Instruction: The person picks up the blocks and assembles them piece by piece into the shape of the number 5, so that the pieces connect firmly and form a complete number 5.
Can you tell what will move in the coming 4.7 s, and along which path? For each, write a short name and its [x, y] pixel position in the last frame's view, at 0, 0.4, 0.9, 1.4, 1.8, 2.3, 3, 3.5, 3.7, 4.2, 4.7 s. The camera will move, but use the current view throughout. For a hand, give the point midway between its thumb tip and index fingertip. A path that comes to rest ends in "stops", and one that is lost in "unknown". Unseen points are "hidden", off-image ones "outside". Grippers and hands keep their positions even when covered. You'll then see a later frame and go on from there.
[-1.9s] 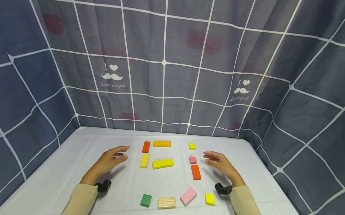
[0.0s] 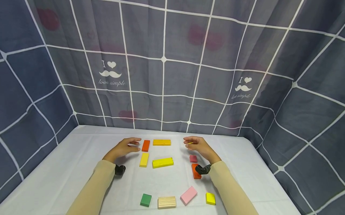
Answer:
red-orange rectangular block: [146, 146] [146, 146] [146, 146] [146, 146] [146, 145] [146, 145] [147, 145] [151, 144] [152, 145] stops
left hand: [138, 146] [139, 145] [141, 146] [141, 146] [142, 146] [142, 146] [143, 146] [147, 146] [148, 146] stops
right hand: [184, 144] [181, 142] [176, 142] [173, 142] [170, 142] [167, 144] [172, 144] stops

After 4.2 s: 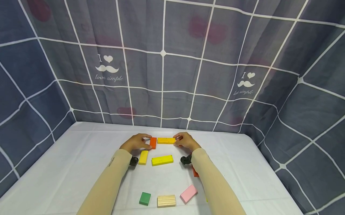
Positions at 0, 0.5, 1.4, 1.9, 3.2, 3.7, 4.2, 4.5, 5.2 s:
small yellow square block: [193, 142] [193, 142] [193, 142] [193, 142] [192, 142] [188, 139] [183, 140] [180, 141] [178, 141]
right hand: [172, 143] [172, 143] [174, 136] [185, 132] [193, 143] [189, 141] [184, 141] [181, 142] [179, 143]

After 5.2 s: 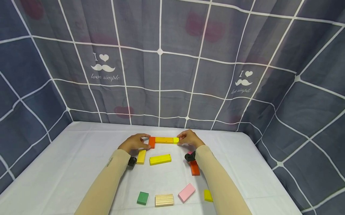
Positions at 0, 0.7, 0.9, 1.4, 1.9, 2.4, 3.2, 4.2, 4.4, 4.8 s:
left hand: [148, 144] [148, 144] [148, 143] [148, 143] [143, 144] [140, 150] [136, 158] [138, 159] [140, 159] [142, 158]
right hand: [176, 143] [176, 142] [177, 140] [175, 140] [174, 145] [172, 150] [167, 159] stops

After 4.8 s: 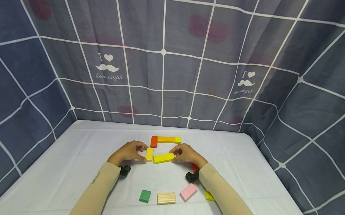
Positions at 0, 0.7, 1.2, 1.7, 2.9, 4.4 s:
right hand: [170, 159] [172, 159] [174, 159] [174, 159] [172, 156] [187, 147]

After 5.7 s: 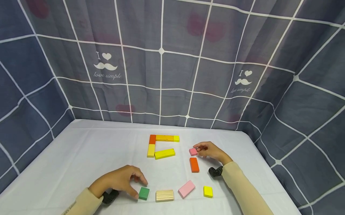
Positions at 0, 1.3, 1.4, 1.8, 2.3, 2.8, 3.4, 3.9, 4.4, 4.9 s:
small pink square block: [193, 152] [189, 151] [189, 151] [186, 150] [182, 150] [179, 152] stops
right hand: [195, 153] [189, 154] [189, 153] [186, 152] [182, 152] [180, 155] stops

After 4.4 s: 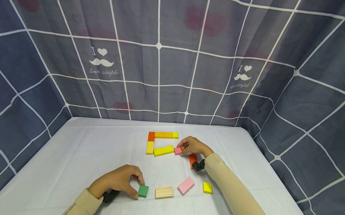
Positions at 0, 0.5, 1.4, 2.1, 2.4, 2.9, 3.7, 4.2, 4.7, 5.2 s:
right hand: [178, 154] [178, 153] [184, 147] [193, 157] [194, 161] [194, 163] [195, 161] [194, 162] [192, 164] [188, 164]

